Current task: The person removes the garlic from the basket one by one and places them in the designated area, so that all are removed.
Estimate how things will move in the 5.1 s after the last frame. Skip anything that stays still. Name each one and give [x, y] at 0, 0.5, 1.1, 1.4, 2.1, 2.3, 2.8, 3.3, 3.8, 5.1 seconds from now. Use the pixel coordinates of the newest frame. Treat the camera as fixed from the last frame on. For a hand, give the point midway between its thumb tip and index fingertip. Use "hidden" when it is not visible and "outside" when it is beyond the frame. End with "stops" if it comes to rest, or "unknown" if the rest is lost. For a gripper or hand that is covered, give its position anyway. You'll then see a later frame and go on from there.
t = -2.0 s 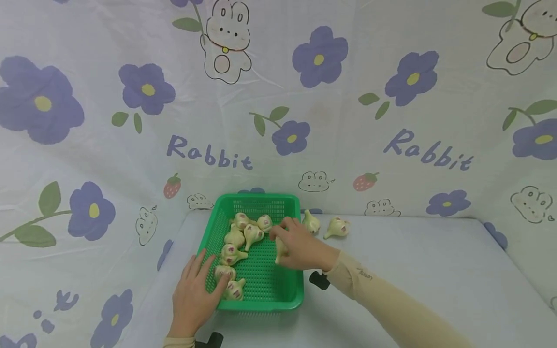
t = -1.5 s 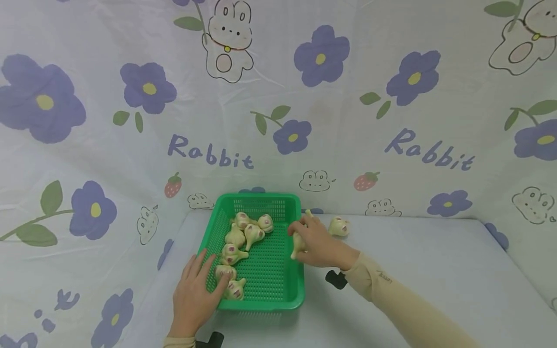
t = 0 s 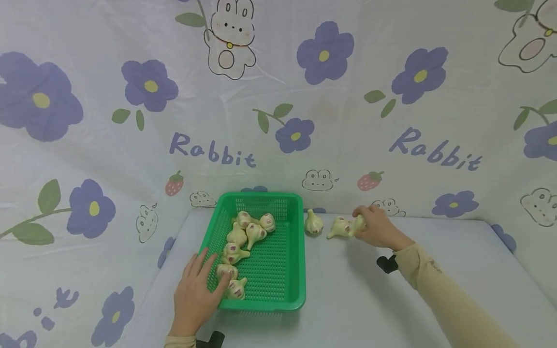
right hand: [352, 221] [356, 220] [358, 223] [356, 225] [353, 225] [354, 224] [353, 222] [343, 220] [330, 222] [296, 235]

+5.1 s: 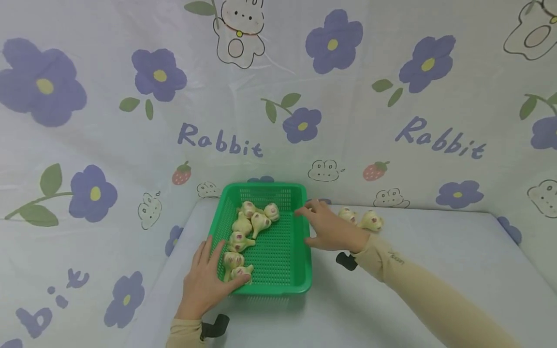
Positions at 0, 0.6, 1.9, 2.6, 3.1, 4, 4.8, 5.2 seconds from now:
pale garlic bulb: [241, 275] [241, 275] [241, 275] [241, 275] [235, 271] hidden [247, 271] [248, 265]
right hand: [303, 223] [283, 230] [250, 251] [241, 262] [239, 268] [244, 272] [248, 269] [253, 259]

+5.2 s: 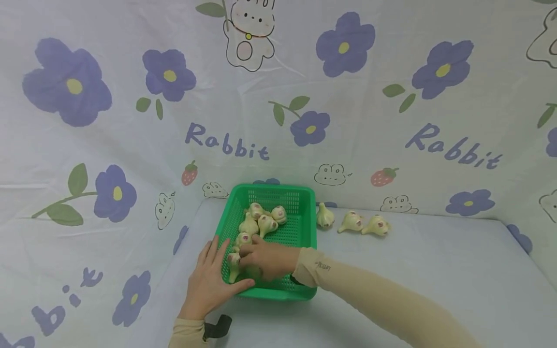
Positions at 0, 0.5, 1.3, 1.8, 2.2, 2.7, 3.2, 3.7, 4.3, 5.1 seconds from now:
pale garlic bulb: [252, 270] [260, 257] [285, 235] [305, 228] [323, 222] [332, 224] [327, 236] stops
right hand: [257, 264] [263, 251] [286, 233] [304, 226] [318, 219] [328, 221] [324, 229] [320, 231] stops

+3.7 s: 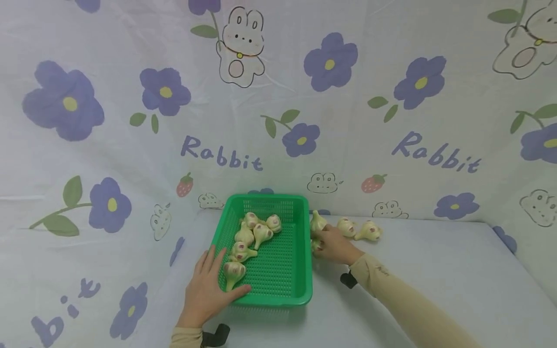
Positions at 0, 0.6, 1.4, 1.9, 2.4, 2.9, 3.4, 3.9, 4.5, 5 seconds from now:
right hand: [314, 238] [311, 237] [313, 235] [317, 233] [319, 228] [307, 226] [287, 230] [272, 236] [253, 245] [246, 251]

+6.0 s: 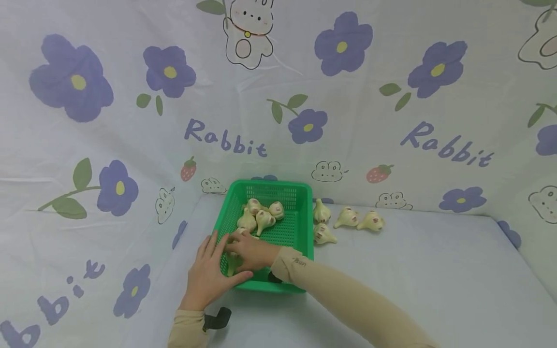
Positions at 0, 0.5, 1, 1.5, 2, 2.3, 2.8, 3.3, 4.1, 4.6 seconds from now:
pale garlic bulb: [235, 259] [236, 262] [236, 264] [236, 264] [235, 259] [236, 256] [241, 249] [250, 239] [277, 227] [298, 224]
right hand: [238, 254] [237, 257] [237, 260] [240, 261] [243, 256] [244, 254] [248, 248] [254, 239] [277, 223] [295, 219]

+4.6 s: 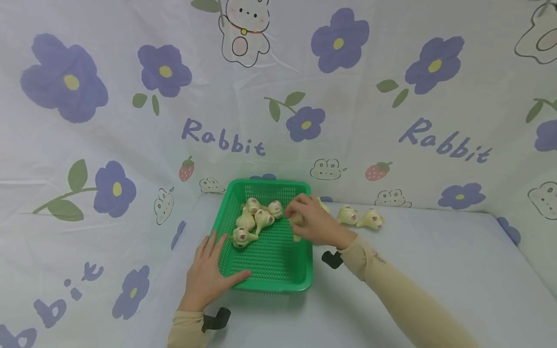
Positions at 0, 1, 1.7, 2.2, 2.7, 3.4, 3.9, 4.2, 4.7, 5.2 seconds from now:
pale garlic bulb: [297, 222] [333, 220] [344, 226] [346, 231] [345, 236] [344, 236] [342, 239] [342, 239] [342, 239] hidden
right hand: [294, 218] [329, 217] [339, 224] [340, 226] [339, 229] [338, 224] [338, 215] [335, 211] [316, 208] [293, 210]

